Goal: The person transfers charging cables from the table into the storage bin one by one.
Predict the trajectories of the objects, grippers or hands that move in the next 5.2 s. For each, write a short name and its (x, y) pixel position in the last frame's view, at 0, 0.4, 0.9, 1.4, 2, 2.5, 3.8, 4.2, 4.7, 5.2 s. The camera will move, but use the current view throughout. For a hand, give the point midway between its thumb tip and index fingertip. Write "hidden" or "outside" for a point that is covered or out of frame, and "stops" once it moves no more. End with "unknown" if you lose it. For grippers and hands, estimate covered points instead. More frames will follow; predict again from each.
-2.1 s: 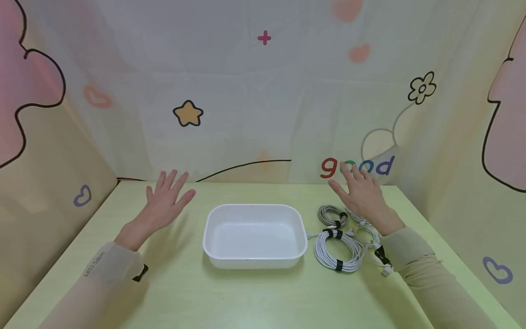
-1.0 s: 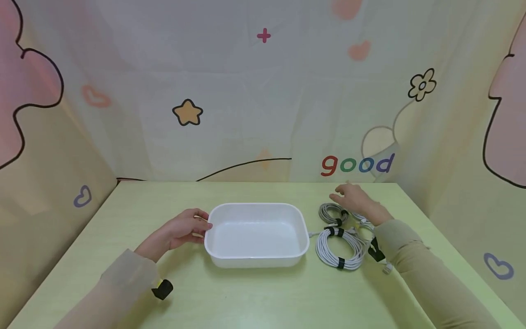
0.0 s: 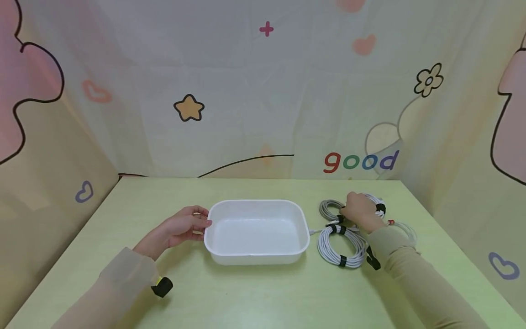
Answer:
gray coiled cable with black straps: (333, 210) (331, 207) (330, 206) (325, 201) (315, 196) (302, 194) (258, 203) (248, 204) (238, 208) (233, 211)
right hand: (344, 207) (342, 206) (341, 203) (334, 196) (324, 191) (311, 189) (270, 196) (261, 198) (252, 201) (247, 203)

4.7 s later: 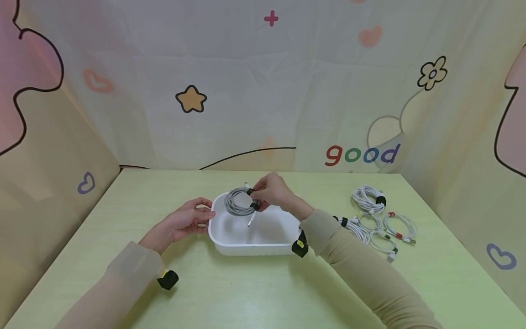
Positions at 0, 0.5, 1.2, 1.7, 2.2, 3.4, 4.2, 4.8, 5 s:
gray coiled cable with black straps: (241, 201) (236, 204) (235, 207) (233, 217) (235, 227) stops
large white coiled cable with black straps: (348, 233) (348, 233) (348, 233) (348, 233) (348, 233) (348, 233) (355, 239) stops
right hand: (255, 194) (250, 196) (248, 198) (250, 197) (266, 187) (332, 212) (337, 214) stops

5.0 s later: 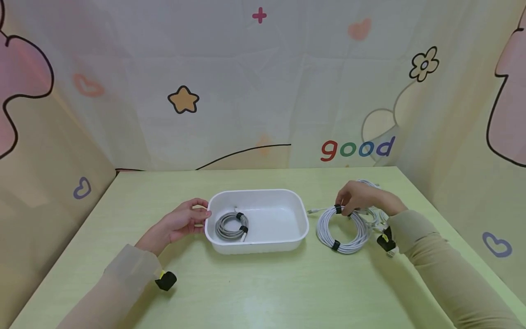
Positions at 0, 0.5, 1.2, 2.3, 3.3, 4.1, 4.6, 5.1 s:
large white coiled cable with black straps: (342, 229) (343, 227) (340, 217) (325, 201) (297, 200) (282, 205) (275, 211) (273, 216)
right hand: (337, 208) (339, 206) (339, 200) (326, 186) (301, 185) (286, 188) (279, 193) (276, 196)

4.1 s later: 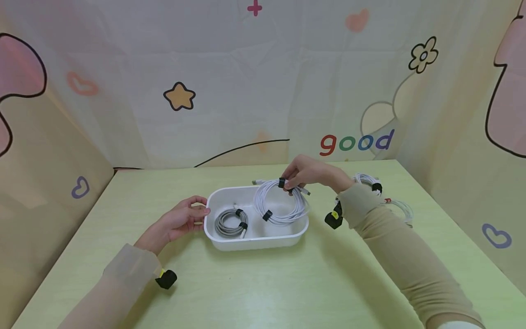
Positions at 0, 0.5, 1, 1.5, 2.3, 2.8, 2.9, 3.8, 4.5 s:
large white coiled cable with black straps: (280, 201) (274, 208) (272, 213) (272, 216) (273, 219) stops
right hand: (285, 185) (278, 189) (275, 193) (274, 196) (275, 200) (275, 202) (275, 202) (320, 165) (371, 179)

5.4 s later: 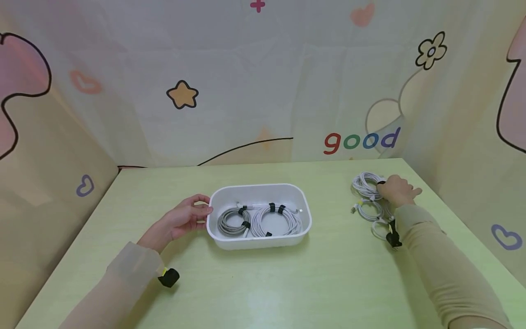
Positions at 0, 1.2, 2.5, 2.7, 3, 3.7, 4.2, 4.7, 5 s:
thick white coiled cable with wide black strap: (369, 186) (366, 185) (351, 181) (347, 180) (342, 179) (332, 176) (326, 175) (315, 177) (310, 178)
right hand: (379, 188) (374, 185) (358, 180) (354, 179) (349, 177) (339, 174) (333, 173) (323, 174) (318, 174)

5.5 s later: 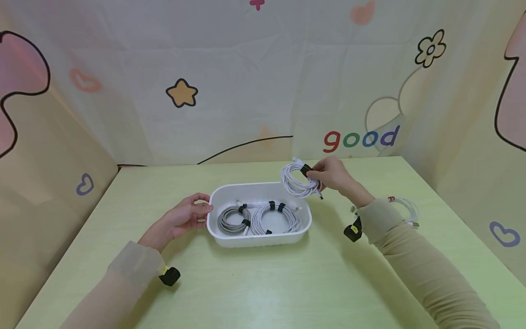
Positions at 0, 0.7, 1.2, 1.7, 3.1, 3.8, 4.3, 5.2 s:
thick white coiled cable with wide black strap: (300, 179) (288, 185) (280, 190) (277, 196) (279, 212) stops
small white coiled cable with yellow tie: (368, 207) (368, 207) (368, 207) (368, 207) (368, 207) (368, 207) (365, 207) (345, 200)
right hand: (308, 175) (296, 179) (290, 182) (287, 187) (307, 177) (361, 189) (364, 196) (346, 192)

